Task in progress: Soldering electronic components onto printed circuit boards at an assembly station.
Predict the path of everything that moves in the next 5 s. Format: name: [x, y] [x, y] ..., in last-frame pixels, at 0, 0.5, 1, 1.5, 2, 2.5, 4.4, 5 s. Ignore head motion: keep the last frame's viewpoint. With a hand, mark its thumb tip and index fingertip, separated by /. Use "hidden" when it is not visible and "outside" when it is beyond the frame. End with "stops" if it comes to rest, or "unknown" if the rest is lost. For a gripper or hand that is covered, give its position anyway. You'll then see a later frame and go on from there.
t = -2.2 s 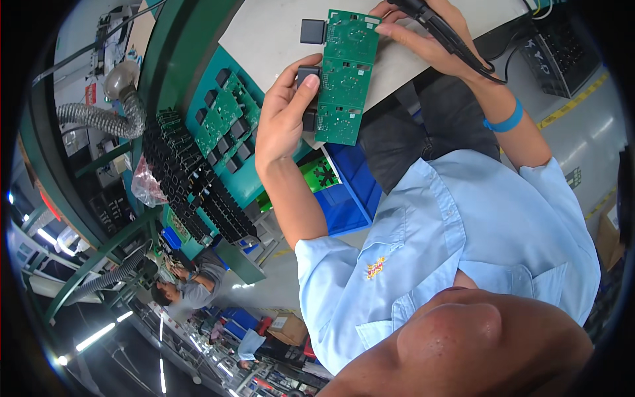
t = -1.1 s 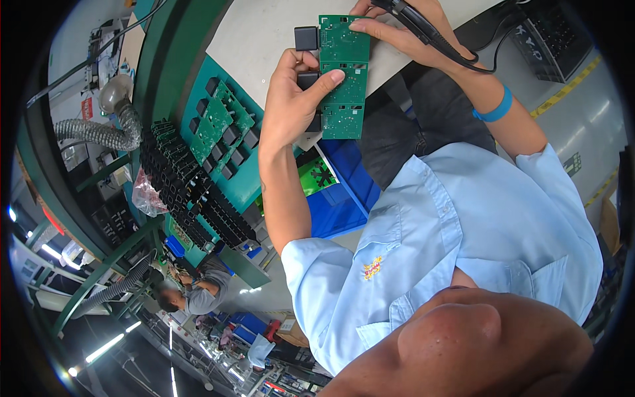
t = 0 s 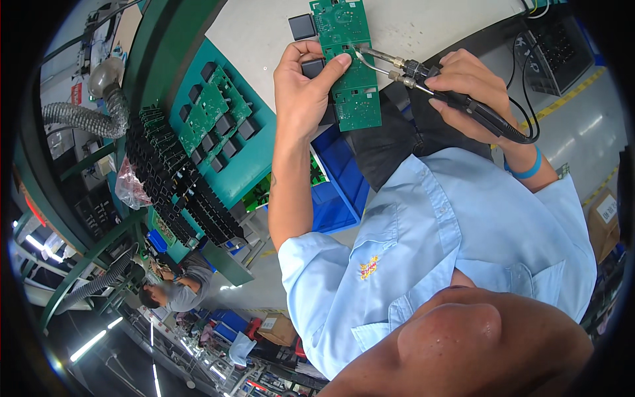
black soldering iron with solder feeder: [446, 92] [447, 93] [451, 89] [454, 86] [487, 4] [484, 9] [484, 7] [426, 48]
right hand: [438, 102]/[426, 86] [439, 103]/[428, 87] [443, 99]/[434, 82] [443, 97]/[433, 81] outside outside outside [376, 63]/[376, 19]

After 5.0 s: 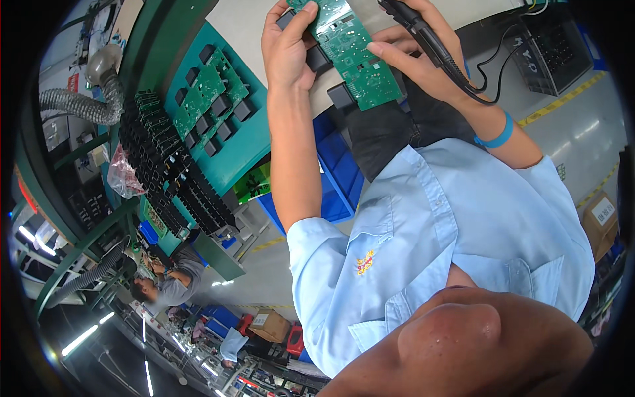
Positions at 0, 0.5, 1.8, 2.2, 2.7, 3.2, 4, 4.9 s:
black soldering iron with solder feeder: [425, 37] [440, 26] [417, 23] outside outside outside [404, 2] [436, 10]
green circuit board with three black connectors: [347, 50] [353, 33] [322, 25] [280, 17] hidden hidden hidden hidden
green circuit board with three black connectors: [200, 101] [200, 101] [200, 101] [200, 101] [200, 101] [205, 101] [240, 28] [358, 18]
right hand: [375, 50]/[376, 8] [376, 38]/outside [365, 41]/outside outside outside outside [360, 38]/outside [405, 28]/outside

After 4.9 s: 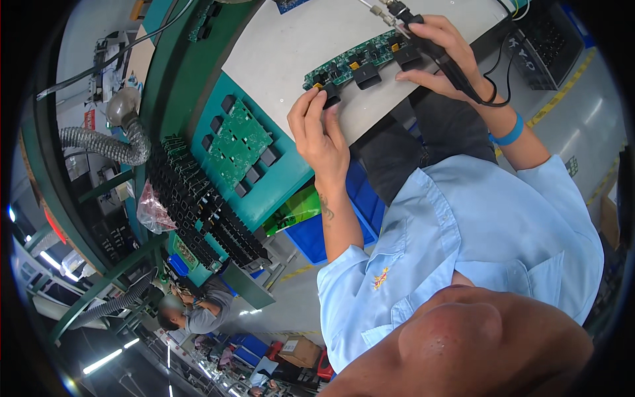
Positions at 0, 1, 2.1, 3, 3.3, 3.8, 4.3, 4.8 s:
black soldering iron with solder feeder: [429, 46] [428, 41] [432, 41] [437, 37] [437, 37] [444, 41] [450, 36] [445, 36]
green circuit board with three black connectors: [361, 66] [369, 69] [369, 70] [350, 79] [350, 80] [353, 82] stops
left hand: [333, 106]/[324, 91] [341, 97]/[320, 70] [339, 99]/[320, 76] [316, 96]/[287, 82] [315, 96]/[287, 83] [302, 94]/[290, 83] [290, 98]/[292, 81] [289, 99]/[290, 84]
right hand: [404, 66]/[407, 26] [410, 65]/[408, 19] [413, 68]/[410, 19] [397, 47]/[390, 8] [398, 48]/[391, 9] [399, 46]/[395, 8] [409, 43]/[409, 8] [406, 42]/[405, 4]

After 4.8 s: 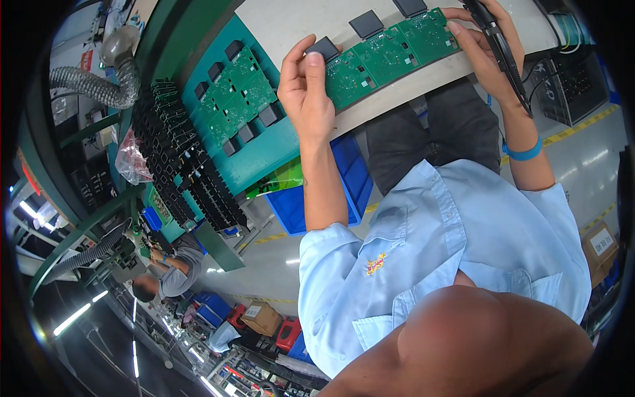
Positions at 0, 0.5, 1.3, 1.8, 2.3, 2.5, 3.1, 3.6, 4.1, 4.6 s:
black soldering iron with solder feeder: [494, 42] [483, 32] [476, 24] [478, 25] [480, 25] [480, 27] [477, 27] [476, 33] [466, 39] [462, 46]
green circuit board with three black connectors: [385, 58] [190, 10] hidden hidden hidden hidden hidden hidden hidden hidden
green circuit board with three black connectors: [224, 87] [224, 87] [233, 74] [231, 72] [232, 73] [231, 73] [222, 72] [213, 69] [381, 54] [385, 67]
left hand: [309, 56]/[313, 40] [162, 43]/[172, 40] [224, 61]/[212, 58] [222, 60]/[215, 59] [224, 58]/[214, 57] [224, 58]/[215, 59] [207, 52]/[190, 55] [227, 75]/[194, 74] [367, 71]/[348, 48] [363, 103]/[342, 61]
right hand: [452, 33]/outside [446, 32]/outside [452, 29]/outside [453, 29]/outside [453, 27]/outside [452, 27]/outside [453, 25]/outside [449, 30]/outside [436, 45]/[442, 2] [433, 68]/[436, 22]

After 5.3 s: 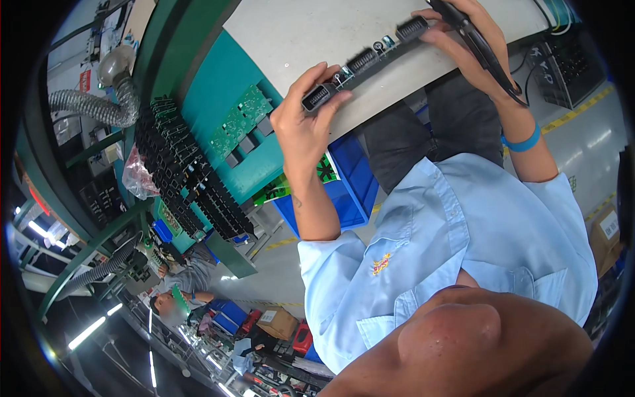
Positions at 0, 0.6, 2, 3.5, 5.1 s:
black soldering iron with solder feeder: [468, 35] [482, 45] [458, 99] [473, 38] [485, 35]
green circuit board with three black connectors: [365, 62] [368, 56] [367, 53] [363, 43] [347, 46]
left hand: [346, 95]/[323, 64] [336, 66]/[325, 62] [339, 70]/[324, 62] [357, 55]/[351, 18] [348, 43]/[340, 17]
right hand: [424, 42]/outside [437, 45]/[438, 8] [446, 105]/[438, 92] [438, 42]/outside [460, 19]/[439, 7]

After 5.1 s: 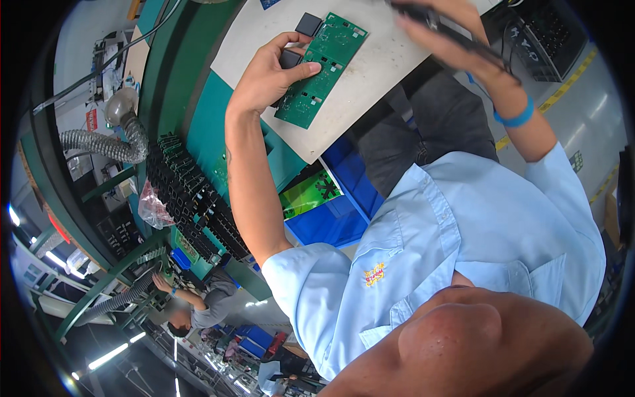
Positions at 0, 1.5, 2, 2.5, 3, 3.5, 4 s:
black soldering iron with solder feeder: [442, 28] [436, 23] [422, 22] [416, 18] [412, 17] [409, 19] [405, 18]
green circuit board with three black connectors: [317, 69] [332, 59] [328, 63] [333, 66] [330, 68] [325, 77] [323, 79]
left hand: [317, 67]/[307, 44] [292, 65]/[272, 49] [277, 103]/[266, 94] [283, 104]/[270, 93] [284, 110]/[268, 96] [287, 128]/[273, 115] [284, 129]/[270, 119]
right hand: [415, 19]/[391, 14] [392, 36]/[376, 7] [375, 35]/outside [374, 28]/outside [372, 23]/outside [381, 43]/outside [383, 43]/outside

